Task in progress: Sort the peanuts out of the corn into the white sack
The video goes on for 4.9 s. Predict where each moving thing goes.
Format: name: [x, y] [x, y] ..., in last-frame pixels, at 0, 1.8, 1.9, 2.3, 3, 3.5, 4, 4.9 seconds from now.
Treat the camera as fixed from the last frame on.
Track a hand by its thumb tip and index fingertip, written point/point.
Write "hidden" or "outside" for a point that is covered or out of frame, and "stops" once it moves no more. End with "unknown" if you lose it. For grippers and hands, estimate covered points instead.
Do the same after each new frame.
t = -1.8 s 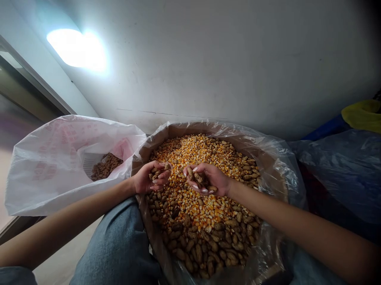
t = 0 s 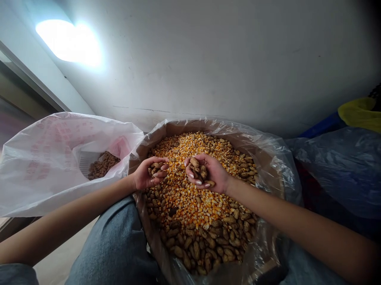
handful of peanuts: [199, 172] [123, 149] hidden hidden hidden hidden hidden hidden
left hand: [164, 161]/[166, 163] [84, 137]/[81, 127] [74, 127]/[71, 117] [138, 176]/[146, 171] [174, 235]/[170, 232] [189, 203]/[187, 208] [188, 225]/[182, 218] [188, 226]/[196, 227]
right hand: [194, 158]/[188, 164] [118, 138]/[121, 148] unknown

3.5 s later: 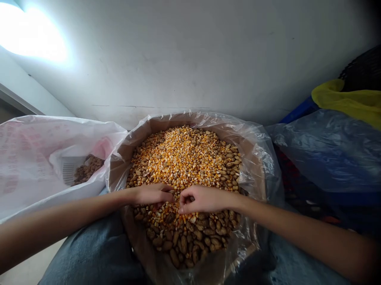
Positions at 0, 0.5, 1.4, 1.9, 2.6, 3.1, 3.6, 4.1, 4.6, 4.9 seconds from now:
handful of peanuts: hidden hidden [171, 214] [174, 208] [177, 197] [167, 197] [170, 199] [174, 201] [177, 204] [180, 212]
handful of peanuts: hidden hidden [200, 211] [202, 203] [205, 189] [205, 190] [205, 190] [207, 198] [209, 206] [218, 189]
left hand: [173, 200]/[172, 204] [173, 221]/[169, 214] [173, 223]/[181, 223] [173, 224]/[173, 226] [175, 200]/[182, 199] [183, 191]/[172, 200] [189, 224]/[195, 224] [191, 230]/[192, 226] [193, 202]/[187, 210] [202, 207]/[186, 214]
right hand: [182, 212]/[183, 212] [184, 229]/[181, 225] [203, 223]/[199, 217] [206, 220]/[201, 216] [197, 171]/[202, 183] [189, 206]/[184, 200] [194, 184]/[196, 190] [199, 210]/[210, 212] [208, 216]/[201, 215] [220, 186]/[210, 188]

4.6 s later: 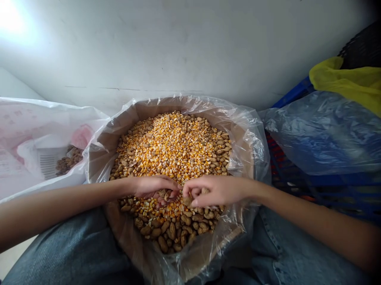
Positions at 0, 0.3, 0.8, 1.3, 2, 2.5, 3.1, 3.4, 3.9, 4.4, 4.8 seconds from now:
handful of peanuts: [164, 194] [166, 202] [174, 197] [183, 192] [181, 206] [179, 216] [168, 176] [167, 214] [165, 211] [164, 209] [132, 178]
handful of peanuts: [196, 195] [205, 178] [213, 179] [221, 180] [207, 193] [199, 199] [216, 163] [202, 196] [197, 199] [192, 201] [187, 175]
left hand: [180, 192]/[174, 199] [189, 197]/[173, 204] [188, 220]/[190, 218] [196, 186]/[197, 195] [170, 237]/[172, 233] [183, 234]/[184, 232] [182, 162]/[178, 180] [170, 225]/[168, 226] [164, 225]/[166, 227] [164, 223]/[169, 224] [141, 185]/[144, 186]
right hand: [195, 206]/[188, 204] [207, 175]/[197, 177] [205, 203]/[205, 202] [214, 173]/[212, 180] [202, 212]/[198, 213] [198, 213]/[193, 204] [204, 148]/[204, 159] [197, 208]/[194, 208] [195, 211]/[193, 213] [187, 215]/[187, 209] [173, 176]/[176, 180]

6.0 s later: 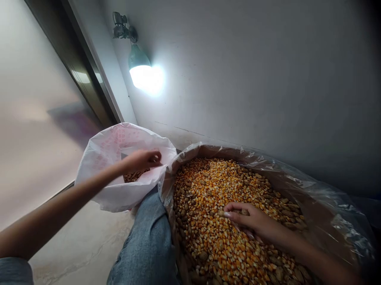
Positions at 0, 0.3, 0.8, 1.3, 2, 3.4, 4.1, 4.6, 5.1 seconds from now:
handful of peanuts: [238, 214] [169, 161] hidden hidden hidden hidden hidden hidden hidden
handful of peanuts: hidden hidden hidden hidden hidden hidden hidden [264, 183] [260, 192]
left hand: [162, 167]/[161, 162] [139, 138]/[136, 126] [183, 192]/[189, 186] [194, 180]/[194, 184] [210, 175]/[206, 180] [199, 159]/[199, 164] [210, 183]/[208, 180] [203, 162]/[203, 165] [211, 181]/[210, 176]
right hand: [224, 211]/[226, 217] [161, 148]/[161, 157] [220, 194]/[217, 197] [244, 199]/[236, 199] [217, 196]/[215, 195] [256, 176]/[258, 186] [246, 181]/[246, 185] [264, 175]/[260, 177] [250, 179]/[252, 185]

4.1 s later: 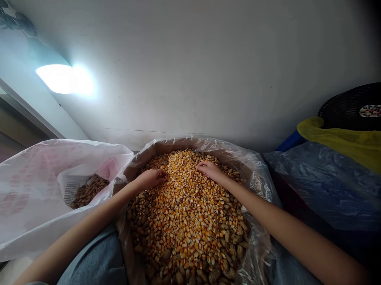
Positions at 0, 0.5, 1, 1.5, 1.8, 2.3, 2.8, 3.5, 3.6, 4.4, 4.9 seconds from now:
handful of peanuts: hidden [208, 165] [206, 173] hidden hidden hidden [215, 167] [208, 165] [207, 164] [211, 162] [214, 159]
left hand: [166, 180]/[166, 176] [154, 162]/[154, 164] [168, 177]/[167, 172] [156, 161]/[154, 166] [151, 156]/[154, 161] [163, 163]/[163, 164] [163, 158]/[162, 162] [160, 159]/[159, 160] [160, 162]/[159, 162] [152, 152]/[154, 154] [159, 169]/[158, 167]
right hand: [197, 167]/[198, 170] [207, 158]/[204, 160] [197, 165]/[201, 169] [202, 161]/[201, 164] [201, 177]/[202, 178] [206, 187]/[207, 188] [212, 158]/[213, 165] [196, 162]/[200, 164] [202, 160]/[205, 163] [205, 153]/[205, 158] [200, 157]/[202, 160]

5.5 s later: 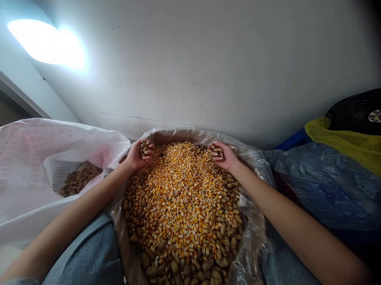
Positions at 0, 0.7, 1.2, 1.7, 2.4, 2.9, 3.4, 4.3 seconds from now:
handful of peanuts: [217, 151] hidden hidden [198, 147] hidden hidden hidden hidden
left hand: [148, 141]/[148, 143] [155, 166]/[147, 168] [148, 158]/[145, 162] [53, 148]/[50, 142] [128, 192]/[137, 183] [136, 178]/[136, 182] [147, 183]/[145, 185] [141, 180]/[139, 187]
right hand: [212, 144]/[213, 147] [202, 152]/[203, 154] [206, 148]/[207, 149] [184, 141]/[185, 143] [173, 178]/[173, 181] [160, 195]/[157, 195] [158, 179]/[154, 183] [151, 190]/[156, 188]

